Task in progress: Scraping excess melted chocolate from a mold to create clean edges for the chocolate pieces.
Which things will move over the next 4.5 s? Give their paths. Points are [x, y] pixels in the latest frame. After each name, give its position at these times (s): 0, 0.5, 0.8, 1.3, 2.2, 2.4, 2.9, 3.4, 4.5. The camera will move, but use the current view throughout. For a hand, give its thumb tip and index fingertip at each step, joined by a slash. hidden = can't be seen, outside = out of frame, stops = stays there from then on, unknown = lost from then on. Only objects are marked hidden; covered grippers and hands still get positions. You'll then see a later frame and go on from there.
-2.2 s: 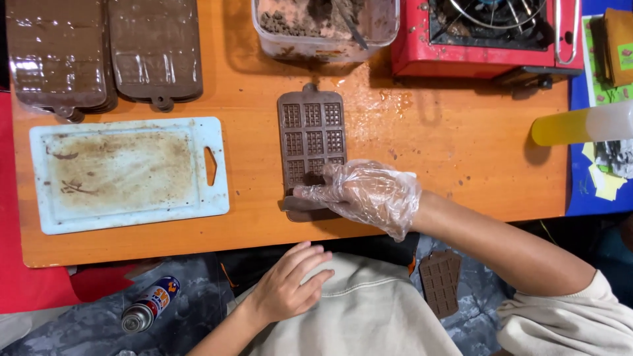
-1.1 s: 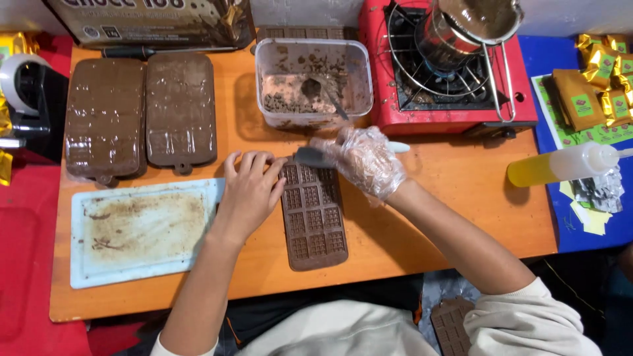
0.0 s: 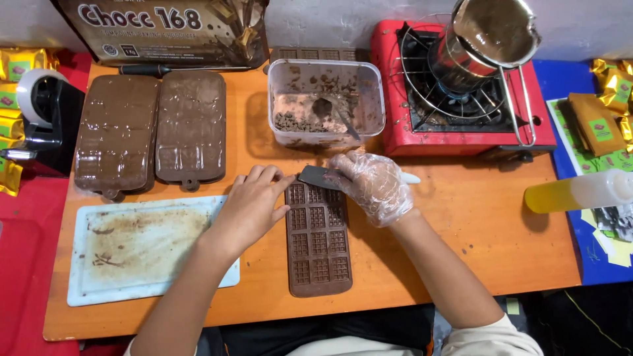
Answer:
metal spatula with white handle: [357, 178] [359, 178] [378, 175] [376, 172] [377, 182] [365, 177] [359, 183] [359, 187] [347, 193]
left hand: [284, 210]/[289, 184] [289, 212]/[290, 184] [299, 201]/[293, 180] [305, 217]/[306, 181] [303, 216]/[308, 177] [301, 218]/[303, 166] [298, 220]/[297, 156] [297, 223]/[298, 158] [297, 246]/[296, 167]
right hand: [332, 177]/[333, 165] [327, 180]/[332, 174] [352, 175]/[358, 171] [348, 170]/[353, 166] [346, 182]/[353, 180] [337, 175]/[345, 171] [329, 187]/[337, 185] [328, 190]/[336, 187] [317, 195]/[325, 195]

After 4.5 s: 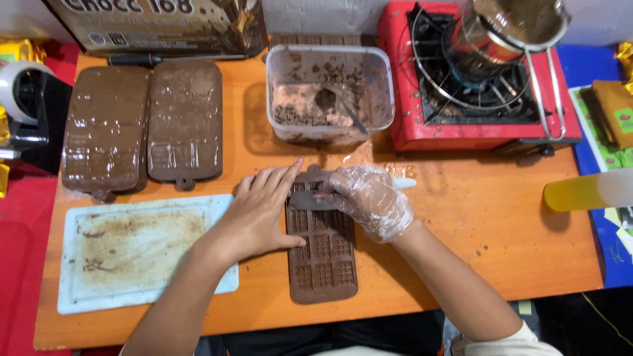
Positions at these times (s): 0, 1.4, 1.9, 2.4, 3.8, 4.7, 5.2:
brown silicone chocolate mold with waffle-pattern cavities: [320, 238] [319, 239] [317, 240] [318, 239] [321, 241] [305, 220] [310, 218]
metal spatula with white handle: [352, 192] [383, 176] [385, 173] [388, 171] [424, 178] [349, 161] [379, 175]
left hand: [298, 247]/[296, 164] [308, 219]/[309, 178] [307, 222]/[310, 178] [307, 222]/[310, 178] [347, 228]/[314, 178] [332, 251]/[346, 204] [332, 254]/[347, 207]
right hand: [320, 194]/[329, 194] [355, 176]/[362, 173] [356, 172]/[364, 168] [355, 174]/[362, 170] [411, 143]/[415, 155] [335, 166]/[314, 138] [367, 186]/[350, 157]

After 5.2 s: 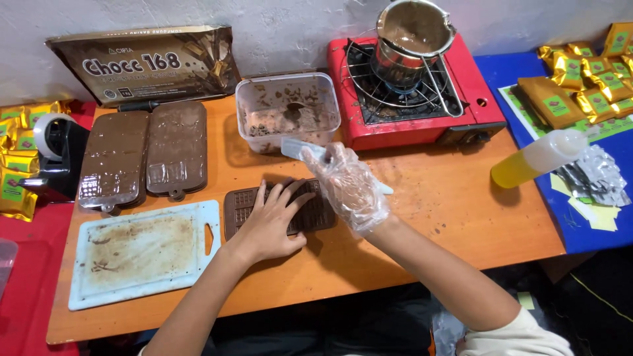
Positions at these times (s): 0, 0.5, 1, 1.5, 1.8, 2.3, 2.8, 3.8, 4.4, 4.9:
metal spatula with white handle: [335, 169] [332, 178] [381, 179] [379, 180] [376, 177] [377, 181] [377, 184] [373, 175] [374, 183] [374, 182]
left hand: [301, 239]/[311, 198] [284, 179]/[273, 150] [317, 225]/[312, 183] [317, 227]/[320, 183] [318, 228]/[320, 184] [319, 228]/[319, 185] [318, 228]/[320, 184] [318, 229]/[314, 183] stops
right hand: [328, 181]/[308, 157] [316, 182]/[302, 170] [360, 168]/[361, 163] [349, 181]/[358, 179] [341, 177]/[354, 175] [341, 181]/[354, 180] [341, 189]/[353, 186] [340, 174]/[352, 174] [342, 185]/[351, 184] [340, 185]/[349, 183]

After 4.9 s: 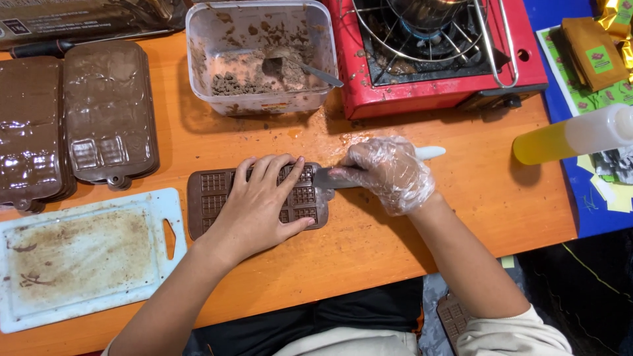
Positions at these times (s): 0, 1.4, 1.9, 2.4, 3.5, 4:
metal spatula with white handle: [379, 166] [381, 178] [377, 183] [377, 179] [375, 185] [373, 163]
right hand: [335, 169]/[347, 166] [339, 184]/[350, 179] [338, 191]/[349, 184] [337, 185]/[349, 181] [333, 194]/[344, 188] [335, 161]/[344, 162]

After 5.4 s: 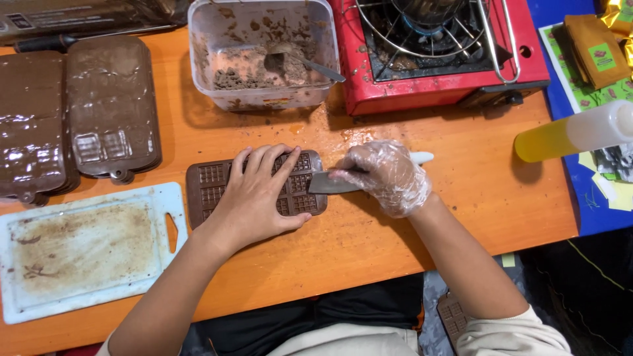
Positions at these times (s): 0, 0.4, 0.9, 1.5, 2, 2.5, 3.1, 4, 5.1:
metal spatula with white handle: [371, 171] [359, 165] [339, 154] [345, 156] [343, 165] [344, 172] [342, 180] [345, 185] [347, 183]
left hand: [305, 219]/[299, 151] [272, 212]/[266, 162] [280, 223]/[268, 161] stops
right hand: [332, 173]/[340, 170] [328, 160]/[327, 143] [306, 162]/[303, 151] [305, 164]/[303, 161] [307, 171]/[306, 166] [307, 178]/[309, 175] [307, 190]/[309, 183] [307, 197]/[309, 188] [307, 196]/[312, 190]

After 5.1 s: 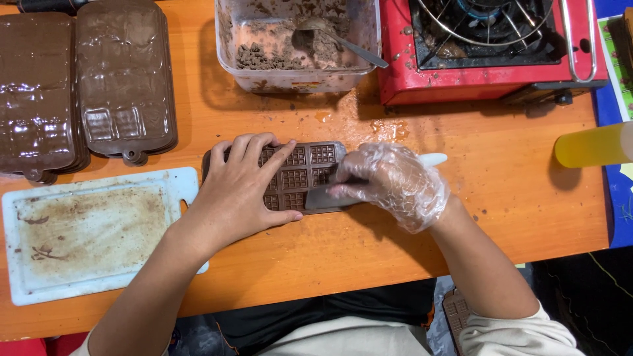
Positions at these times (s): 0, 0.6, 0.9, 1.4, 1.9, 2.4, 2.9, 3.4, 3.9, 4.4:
brown silicone chocolate mold with waffle-pattern cavities: [277, 180] [278, 181] [281, 179] [291, 186] [306, 181] stops
metal spatula with white handle: [376, 179] [377, 159] [385, 157] [383, 153] [378, 139] [378, 142] [378, 144] [379, 158] [378, 168] [379, 174]
left hand: [296, 217]/[292, 146] [296, 219]/[291, 146] [298, 217]/[292, 142] [261, 232]/[260, 161] [289, 214]/[287, 155] [291, 225]/[288, 151] stops
right hand: [331, 191]/[337, 184] [334, 161]/[342, 155] [342, 151]/[348, 142] [371, 149]/[353, 140] [350, 133]/[335, 125] [349, 142]/[338, 134] [344, 149]/[334, 137] [342, 162]/[337, 157] [341, 172]/[341, 169] [345, 177]/[342, 175]

